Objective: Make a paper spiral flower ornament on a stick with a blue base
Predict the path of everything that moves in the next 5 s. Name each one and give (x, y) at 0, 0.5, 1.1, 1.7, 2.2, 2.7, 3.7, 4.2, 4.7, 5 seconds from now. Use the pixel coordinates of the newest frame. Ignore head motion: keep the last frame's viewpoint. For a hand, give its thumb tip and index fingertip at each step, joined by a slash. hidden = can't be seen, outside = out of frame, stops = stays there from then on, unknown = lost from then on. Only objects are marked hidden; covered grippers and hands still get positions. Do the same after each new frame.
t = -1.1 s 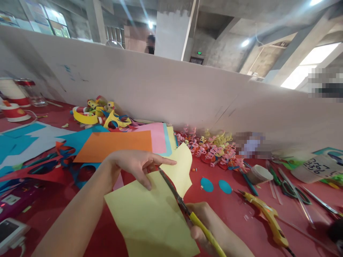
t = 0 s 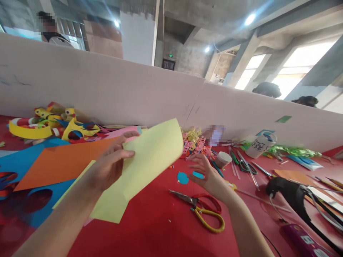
small pale yellow paper piece: (150, 157) (153, 185) (153, 172) (166, 176) (168, 179) (165, 177) (166, 178) (166, 179) (168, 178) (172, 174)
left hand: (135, 150)/(137, 135) (142, 165)/(138, 156) (140, 165)/(144, 163) (148, 170)/(160, 170) (158, 183)/(161, 181) (154, 174)/(157, 171) (154, 175)/(157, 175) (153, 176)/(149, 187) (156, 177)/(158, 176) (164, 188)/(162, 176)
right hand: (190, 176)/(190, 160) (178, 197)/(165, 178) (172, 175)/(172, 176) (180, 167)/(184, 170) (181, 165)/(181, 167) (181, 166)/(182, 171) (184, 167)/(186, 173) (185, 171)/(187, 175) (188, 169)/(190, 173) (191, 167)/(193, 170)

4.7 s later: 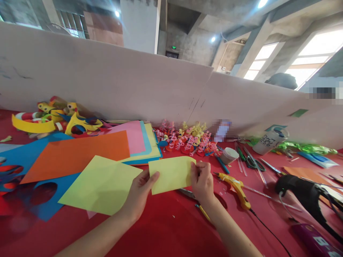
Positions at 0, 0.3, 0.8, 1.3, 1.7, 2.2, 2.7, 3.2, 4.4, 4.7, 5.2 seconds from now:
small pale yellow paper piece: (171, 174) (175, 170) (175, 170) (175, 170) (167, 173) (168, 170) (178, 161) (187, 157) (173, 164) (173, 164) (171, 162)
left hand: (159, 173)/(162, 171) (168, 184)/(166, 172) (168, 180)/(171, 176) (168, 183)/(171, 178) (189, 194)/(186, 180) (186, 188)/(189, 190) (175, 178)/(174, 180) (164, 170)/(163, 169) (163, 165)/(162, 170) (162, 164)/(162, 169) (160, 161)/(162, 159)
right hand: (192, 165)/(194, 169) (196, 163)/(198, 166) (195, 163)/(197, 167) (197, 163)/(199, 167) (190, 165)/(192, 170) (191, 164)/(193, 170) (202, 158)/(204, 164) (210, 154)/(214, 161) (194, 158)/(196, 165) (195, 158)/(199, 167) (188, 163)/(187, 168)

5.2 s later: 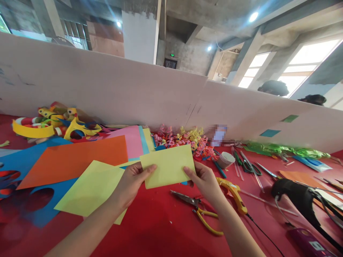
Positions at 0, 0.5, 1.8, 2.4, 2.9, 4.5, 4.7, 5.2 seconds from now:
scissors with yellow and red handles: (198, 206) (198, 206) (198, 206) (198, 206) (198, 206) (187, 201) (180, 194) (185, 182)
small pale yellow paper piece: (168, 166) (168, 159) (168, 161) (161, 194) (160, 185) (145, 156) (143, 155) (140, 154)
left hand: (157, 166)/(160, 164) (167, 177)/(168, 172) (154, 164)/(159, 163) (165, 184)/(167, 171) (160, 173)/(163, 172) (132, 161)/(133, 141) (129, 156)/(131, 139) (120, 170)/(130, 149)
right hand: (184, 167)/(184, 172) (180, 170)/(176, 169) (194, 161)/(190, 166) (185, 165)/(175, 174) (168, 184)/(160, 181) (203, 217)/(195, 207) (189, 204)/(188, 202) (193, 176)/(186, 202)

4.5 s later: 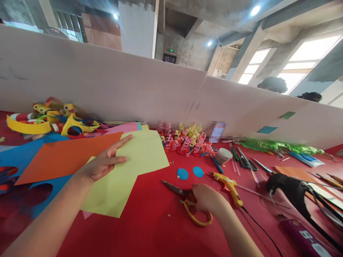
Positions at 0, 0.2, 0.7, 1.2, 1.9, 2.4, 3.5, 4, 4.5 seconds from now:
scissors with yellow and red handles: (185, 196) (178, 188) (182, 176) (172, 199) (166, 203) (166, 203) (165, 202) (164, 206) (162, 206)
small pale yellow paper piece: (144, 152) (141, 151) (138, 150) (138, 161) (143, 166) (142, 166) (142, 167) (142, 168) (144, 172)
pale yellow paper rectangle: hidden hidden (122, 179) (111, 197) (115, 206) (114, 206) (112, 207) (112, 210) (118, 216)
left hand: (130, 157)/(131, 137) (127, 151)/(129, 135) (118, 165)/(129, 145) (107, 181)/(127, 157) (108, 190)/(133, 162) (107, 190)/(133, 162) (103, 190)/(131, 161) (103, 193)/(132, 164) (109, 197)/(137, 167)
right hand: (200, 210)/(192, 201) (186, 199)/(186, 196) (191, 171)/(184, 196) (177, 197)/(185, 217) (172, 208)/(180, 223) (171, 207)/(180, 218) (170, 209)/(182, 212) (171, 215)/(185, 226) (170, 213)/(175, 237)

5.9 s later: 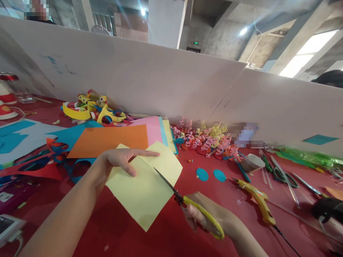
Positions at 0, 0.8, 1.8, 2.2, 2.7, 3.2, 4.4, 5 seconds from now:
scissors with yellow and red handles: (183, 200) (182, 199) (182, 199) (182, 199) (182, 200) (181, 200) (180, 198) (213, 179)
small pale yellow paper piece: (166, 162) (171, 166) (171, 169) (174, 169) (171, 168) (173, 172) (173, 173) (169, 168)
pale yellow paper rectangle: (140, 193) (144, 197) (148, 200) (149, 200) (148, 202) (149, 204) (152, 208) (143, 193)
left hand: (135, 179)/(159, 156) (139, 184)/(164, 160) (142, 186)/(166, 162) (142, 186)/(166, 162) (142, 187)/(168, 163) (142, 192)/(170, 166) (147, 192)/(173, 166) (142, 177)/(160, 159)
right hand: (188, 207)/(198, 228) (187, 208)/(192, 214) (188, 206)/(194, 227) (186, 206)/(191, 214) (184, 208)/(192, 221) (183, 207)/(190, 217) (180, 204)/(190, 212) (209, 188)/(219, 195)

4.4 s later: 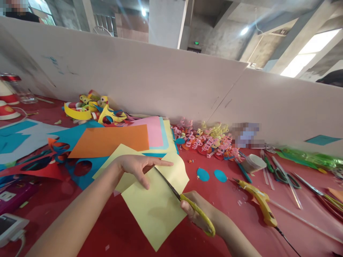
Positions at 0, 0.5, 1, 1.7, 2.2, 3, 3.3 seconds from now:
scissors with yellow and red handles: (181, 198) (214, 179) (228, 203) stops
small pale yellow paper piece: (174, 173) (170, 168) (151, 144) (175, 165) (188, 170) stops
pale yellow paper rectangle: (153, 208) (144, 193) (147, 173) stops
left hand: (148, 192)/(174, 166) (143, 177)/(161, 159) (144, 144)/(147, 137) (171, 164)/(173, 161) (178, 162)/(186, 166) (184, 172)/(186, 172) (183, 168)/(186, 172)
right hand: (181, 204)/(190, 212) (210, 188)/(220, 195) (230, 188)/(230, 188) (183, 182)/(181, 180) (191, 169)/(197, 166) (198, 165)/(199, 169) (200, 165)/(201, 169)

